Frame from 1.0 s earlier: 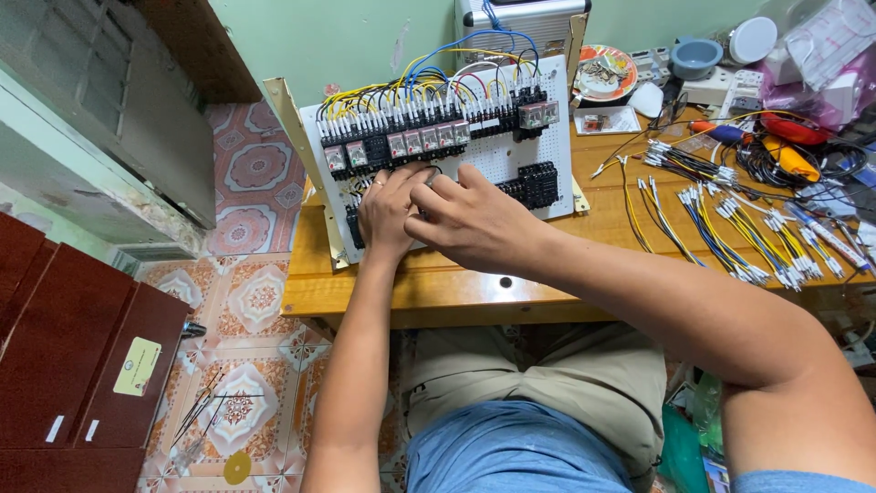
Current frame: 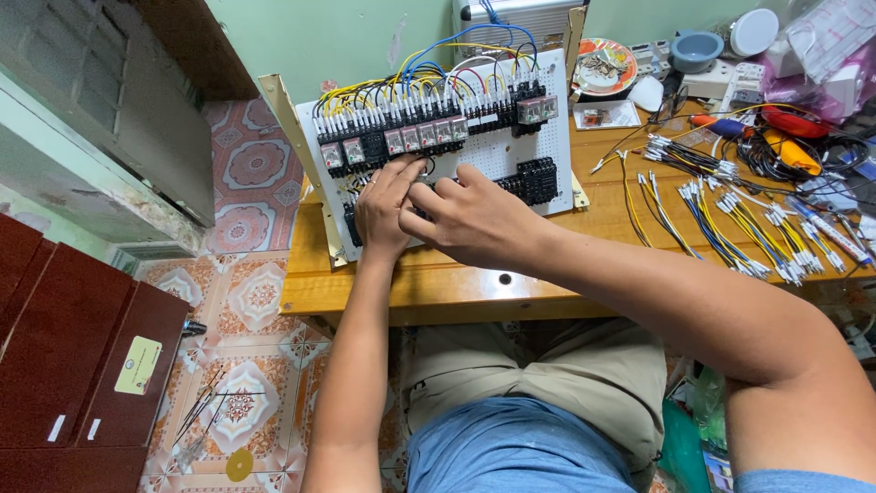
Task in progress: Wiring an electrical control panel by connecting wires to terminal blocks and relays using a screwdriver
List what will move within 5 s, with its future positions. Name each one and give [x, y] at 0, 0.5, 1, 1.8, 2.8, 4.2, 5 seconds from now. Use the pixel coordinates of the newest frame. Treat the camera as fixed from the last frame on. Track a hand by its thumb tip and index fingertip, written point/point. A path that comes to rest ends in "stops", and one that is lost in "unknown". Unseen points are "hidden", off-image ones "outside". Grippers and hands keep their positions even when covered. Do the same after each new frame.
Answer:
orange-handled screwdriver: hidden [427, 202] [425, 202] hidden hidden [574, 212] [536, 249]
short dark jumper wire: [431, 166] [431, 165] [432, 167] [433, 168] [435, 170] [530, 223] [508, 247]
left hand: [410, 185]/[424, 161] [413, 189]/[427, 163] [417, 188]/[428, 164] [419, 191]/[427, 164] [422, 190]/[429, 168] [529, 230]/[530, 218] [495, 252]/[496, 248]
right hand: [427, 224]/[414, 213] [439, 218]/[417, 200] [426, 219]/[423, 203] [430, 220]/[415, 202] [429, 216]/[417, 201] [536, 228]/[534, 228] [525, 248]/[528, 245]

